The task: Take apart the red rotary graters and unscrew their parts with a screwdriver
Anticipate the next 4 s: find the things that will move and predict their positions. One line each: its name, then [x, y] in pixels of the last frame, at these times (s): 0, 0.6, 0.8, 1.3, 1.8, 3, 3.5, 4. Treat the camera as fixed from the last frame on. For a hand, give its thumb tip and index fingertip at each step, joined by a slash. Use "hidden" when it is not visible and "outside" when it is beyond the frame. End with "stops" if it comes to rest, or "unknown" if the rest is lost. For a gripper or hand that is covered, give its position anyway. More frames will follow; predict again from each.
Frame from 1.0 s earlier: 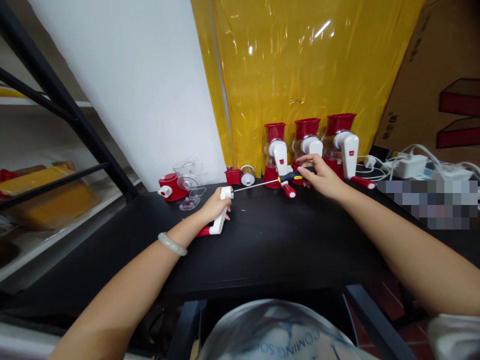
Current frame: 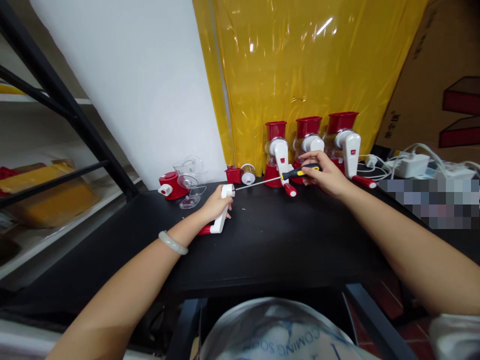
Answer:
right hand: [301, 170]/[302, 160] [302, 165]/[305, 161] [303, 169]/[307, 156] [302, 166]/[301, 164] [300, 172]/[300, 163] [294, 184]/[294, 168] [298, 166]/[297, 174] [296, 172]/[297, 168]

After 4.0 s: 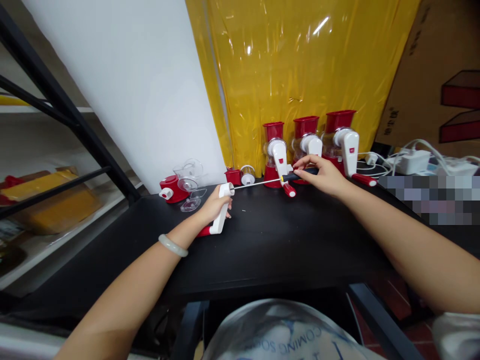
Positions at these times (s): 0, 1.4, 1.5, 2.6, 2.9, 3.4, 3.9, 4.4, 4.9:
right hand: [295, 172]/[296, 168] [300, 165]/[301, 158] [302, 164]/[304, 154] [305, 160]/[301, 164] [301, 166]/[301, 162] [302, 161]/[299, 165] [301, 164]/[302, 161] [298, 167]/[299, 165] [302, 160]/[297, 167]

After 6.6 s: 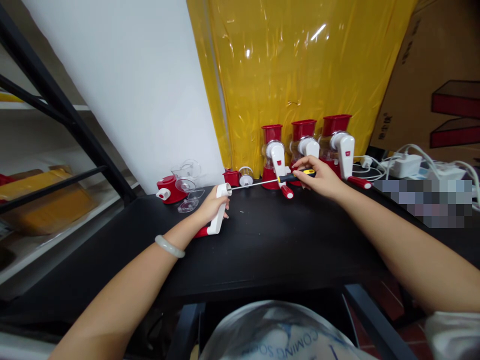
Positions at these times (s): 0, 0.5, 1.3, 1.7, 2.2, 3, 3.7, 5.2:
white crank arm with red grip: [217, 215] [217, 216] [218, 217] [217, 215] [219, 216] [219, 217] [219, 217] [215, 228]
left hand: [230, 201]/[228, 189] [230, 201]/[229, 189] [231, 202]/[229, 190] [229, 201]/[228, 189] [231, 202]/[229, 190] [232, 202]/[231, 190] [231, 202]/[231, 191] [243, 213]/[239, 211]
right hand: [293, 173]/[295, 169] [297, 169]/[295, 168] [296, 174]/[298, 162] [297, 168]/[295, 167] [298, 167]/[298, 163] [299, 164]/[299, 164] [301, 163]/[301, 163] [296, 170]/[297, 170]

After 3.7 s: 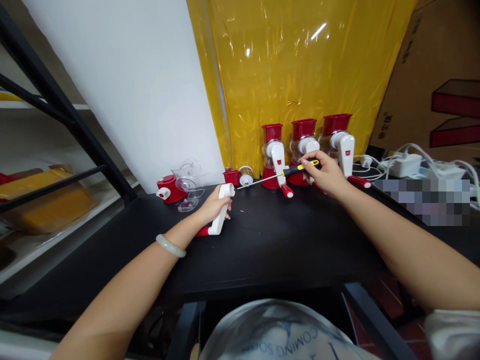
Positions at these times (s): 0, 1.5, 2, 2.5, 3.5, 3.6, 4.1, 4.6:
black and yellow screwdriver: [283, 173] [282, 184] [280, 184] [268, 198] [273, 205] [273, 205] hidden hidden
white crank arm with red grip: [219, 216] [215, 227] [216, 230] [218, 216] [218, 211] [219, 209] [221, 204] [218, 193]
white crank cover plate: hidden hidden hidden hidden hidden hidden [226, 200] [231, 183]
left hand: [231, 202]/[231, 190] [243, 212]/[240, 210] [244, 213]/[241, 211] [226, 195]/[218, 185] [228, 193]/[226, 196] [228, 189]/[227, 192] [221, 179]/[228, 189] [223, 187]/[224, 178]
right hand: [301, 162]/[301, 163] [297, 169]/[298, 169] [293, 176]/[291, 174] [274, 211]/[273, 200] [294, 219]/[294, 213] [284, 218]/[288, 213] [232, 186]/[234, 184] [229, 183]/[231, 194]

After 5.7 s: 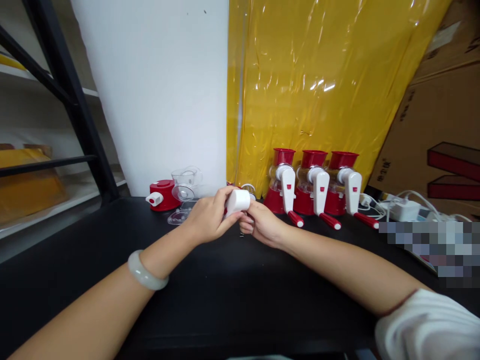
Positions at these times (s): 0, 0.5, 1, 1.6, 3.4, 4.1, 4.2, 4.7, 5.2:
white crank arm with red grip: [234, 204] [211, 200] [217, 228] [222, 229] [219, 238] [221, 236] [221, 236] [224, 231] [227, 229]
white crank cover plate: [251, 201] [239, 205] [243, 214] [244, 215] [176, 238] [177, 243] [190, 228] stops
left hand: [239, 212]/[235, 189] [217, 188]/[213, 174] [233, 202]/[231, 212] [231, 223]/[236, 209] [175, 235]/[180, 232] [177, 239]/[187, 220] [182, 230]/[192, 210] [233, 237]/[226, 224] [229, 232]/[227, 230]
right hand: [238, 202]/[241, 208] [252, 191]/[259, 202] [253, 197]/[259, 205] [252, 198]/[257, 207] [232, 244]/[222, 228] [239, 230]/[232, 222] [241, 227]/[237, 220] [244, 227]/[238, 221] [243, 227]/[241, 224]

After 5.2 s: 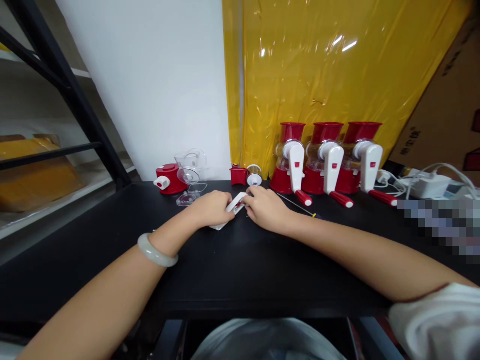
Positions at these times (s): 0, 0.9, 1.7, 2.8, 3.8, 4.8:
white crank arm with red grip: [232, 209] [240, 217] [243, 223] stops
left hand: [234, 212]/[231, 210] [256, 214]/[248, 213] [253, 224]/[250, 219] [254, 227]/[252, 219] [255, 224]/[252, 221] [254, 222]/[250, 220]
right hand: [248, 207]/[245, 204] [256, 211]/[255, 207] [258, 219]/[257, 217] stops

